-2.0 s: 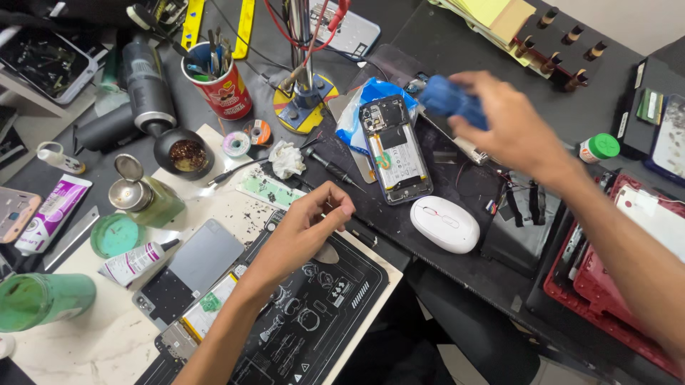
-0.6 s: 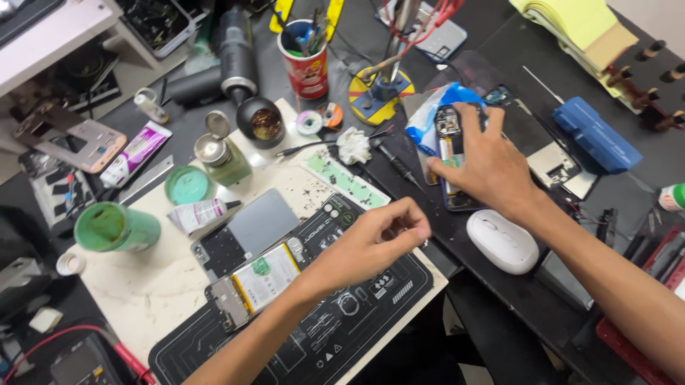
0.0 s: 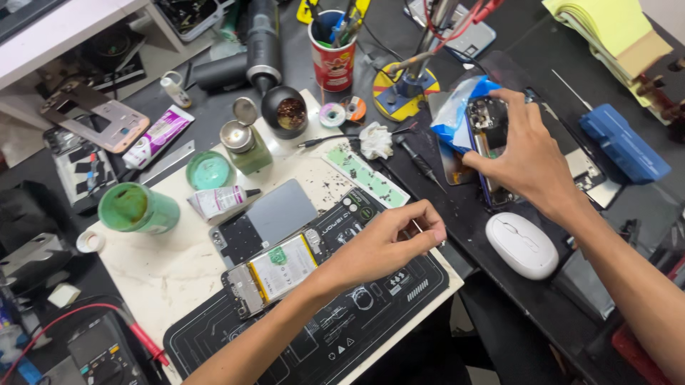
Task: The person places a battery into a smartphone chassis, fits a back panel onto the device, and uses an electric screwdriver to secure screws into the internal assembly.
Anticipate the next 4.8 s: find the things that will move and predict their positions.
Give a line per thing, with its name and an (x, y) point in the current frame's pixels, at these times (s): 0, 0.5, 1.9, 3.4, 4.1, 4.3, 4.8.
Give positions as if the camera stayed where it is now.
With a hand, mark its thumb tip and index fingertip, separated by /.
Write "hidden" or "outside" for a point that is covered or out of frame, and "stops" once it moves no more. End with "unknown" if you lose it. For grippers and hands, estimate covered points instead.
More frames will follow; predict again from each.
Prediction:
blue electric screwdriver: (624, 144) hidden hidden (640, 144) (651, 148) stops
open blue smartphone with exposed battery: (492, 148) (569, 89) (538, 71) stops
blue and white tissue pack: (460, 112) (522, 65) (511, 48) stops
left hand: (443, 236)/(436, 242) (458, 232)/(451, 240) (427, 245)/(426, 245) (549, 160)/(534, 167) (537, 101)/(529, 108) (530, 89)/(518, 98) (450, 101)/(445, 107)
right hand: (468, 161)/(498, 96) (543, 106)/(587, 35) (474, 129)/(489, 81) (643, 144)/(663, 90) (601, 150)/(638, 98) (567, 169)/(611, 99) (546, 178)/(570, 120)

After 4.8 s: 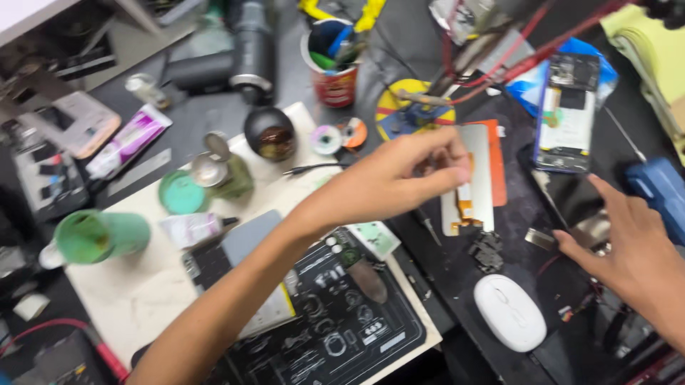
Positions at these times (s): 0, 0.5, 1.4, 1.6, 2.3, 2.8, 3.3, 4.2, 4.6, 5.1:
phone back panel with grey inner side: (238, 246) (239, 247) (243, 250) (252, 245) (258, 242) (273, 230) (284, 217) (340, 228) (347, 212) (336, 217)
left hand: (469, 176)/(462, 175) (249, 278)/(257, 263) (198, 335)/(180, 313) (193, 331)/(159, 309) (189, 326)/(129, 298) (199, 326)/(182, 301) (201, 323)/(189, 304) (227, 362)/(201, 292) (220, 364)/(201, 304) (217, 354)/(202, 292)
right hand: (560, 237)/(597, 177) (407, 262)/(398, 214) (252, 285)/(213, 232) (254, 274)/(229, 234) (288, 257)/(251, 256) (272, 250)/(258, 241) (275, 225)/(290, 257) (346, 248)/(357, 250) (352, 240)/(343, 222) (350, 236)/(347, 234)

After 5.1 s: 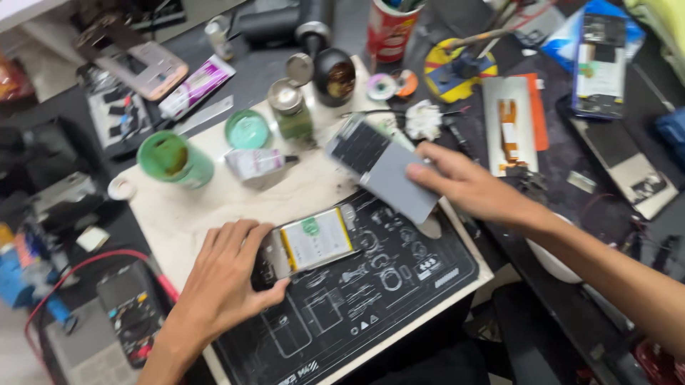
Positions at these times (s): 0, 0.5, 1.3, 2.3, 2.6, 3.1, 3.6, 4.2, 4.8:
open blue smartphone with exposed battery: (600, 66) (600, 66) (600, 66) (600, 66) (600, 66) (600, 66) (600, 66) (600, 66) (614, 60)
phone back panel with grey inner side: (385, 168) (395, 194) stops
silver display panel with orange flex cable: (510, 125) (510, 125) (510, 125) (510, 125) (510, 125) (522, 123) (520, 121) (531, 116) (530, 146)
black phone frame with metal plate: (621, 160) (621, 160) (621, 160) (662, 145) (670, 136) (672, 128) stops
left hand: (281, 285)/(268, 226) (380, 243)/(393, 184) (594, 232)/(614, 205) (642, 128)/(652, 108) (641, 66)/(642, 56) (556, 108)/(563, 73) (543, 117)/(537, 94) (562, 118)/(559, 103) (534, 123)/(555, 115)
right hand: (411, 173)/(403, 177) (453, 215)/(440, 175) outside outside (684, 175)/outside (669, 159)/outside (568, 154)/(570, 113) (565, 153)/(561, 120) (610, 88)/(676, 47)

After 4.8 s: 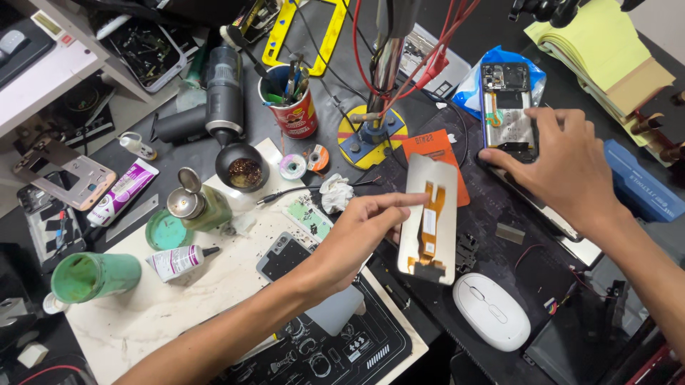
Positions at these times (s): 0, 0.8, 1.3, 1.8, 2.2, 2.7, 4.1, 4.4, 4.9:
open blue smartphone with exposed battery: (508, 112) (565, 87) (552, 114) (520, 79) (511, 90) (510, 106) stops
silver display panel with orange flex cable: (429, 219) (415, 222) (427, 201) (429, 195) (448, 203) (426, 182) stops
left hand: (409, 211)/(432, 197) (393, 215)/(420, 204) (408, 202)/(430, 188) (412, 203)/(432, 185) (433, 212)/(449, 192) (445, 255)/(456, 222) (312, 220)/(316, 215) (310, 207)/(325, 192) (304, 211)/(319, 199)
right hand: (485, 158)/(534, 114) (574, 103)/(560, 84) (567, 146)/(551, 107) (515, 123)/(547, 59) (503, 136)/(537, 70) (534, 227)/(553, 174) (459, 366)/(468, 331) (456, 362)/(465, 332) (348, 359)/(361, 312)

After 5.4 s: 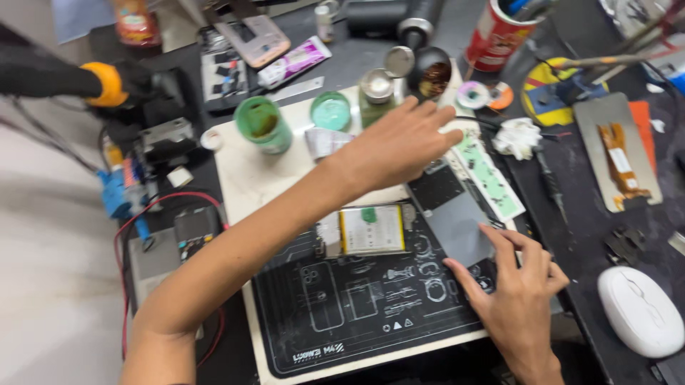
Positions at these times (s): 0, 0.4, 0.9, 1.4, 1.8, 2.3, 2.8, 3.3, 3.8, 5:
left hand: (424, 146)/(455, 134) (418, 167)/(439, 159) (431, 175)/(452, 168) (462, 180)/(482, 174) (568, 206)/(584, 202) (646, 251)/(664, 246) outside outside outside outside
right hand: (451, 266)/(486, 228) (447, 273)/(480, 234) (450, 275)/(475, 243) (477, 281)/(485, 274) (489, 285)/(498, 284) (621, 349)/(641, 347) outside outside outside outside

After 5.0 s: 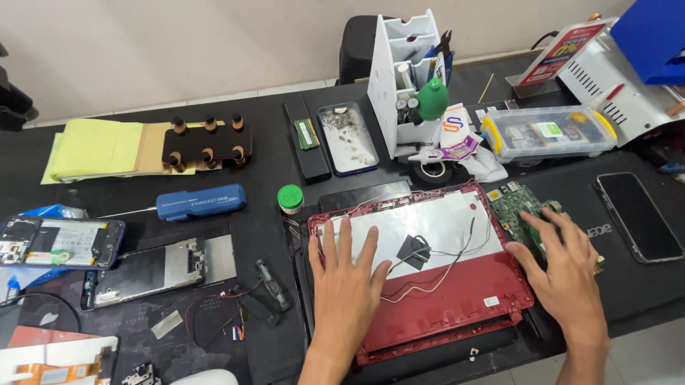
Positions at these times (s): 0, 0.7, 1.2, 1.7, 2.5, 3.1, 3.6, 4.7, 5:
black phone frame with metal plate: (144, 273) (144, 273) (144, 273) (144, 273) (119, 309) (84, 271) (107, 320) outside outside
left hand: (387, 263)/(371, 228) (387, 265)/(376, 233) (366, 318)/(345, 287) (334, 362)/(316, 325) (312, 378)/(305, 356) outside/(328, 379) outside outside outside
right hand: (509, 247)/(526, 214) (504, 242)/(526, 216) (516, 249)/(519, 231) unknown

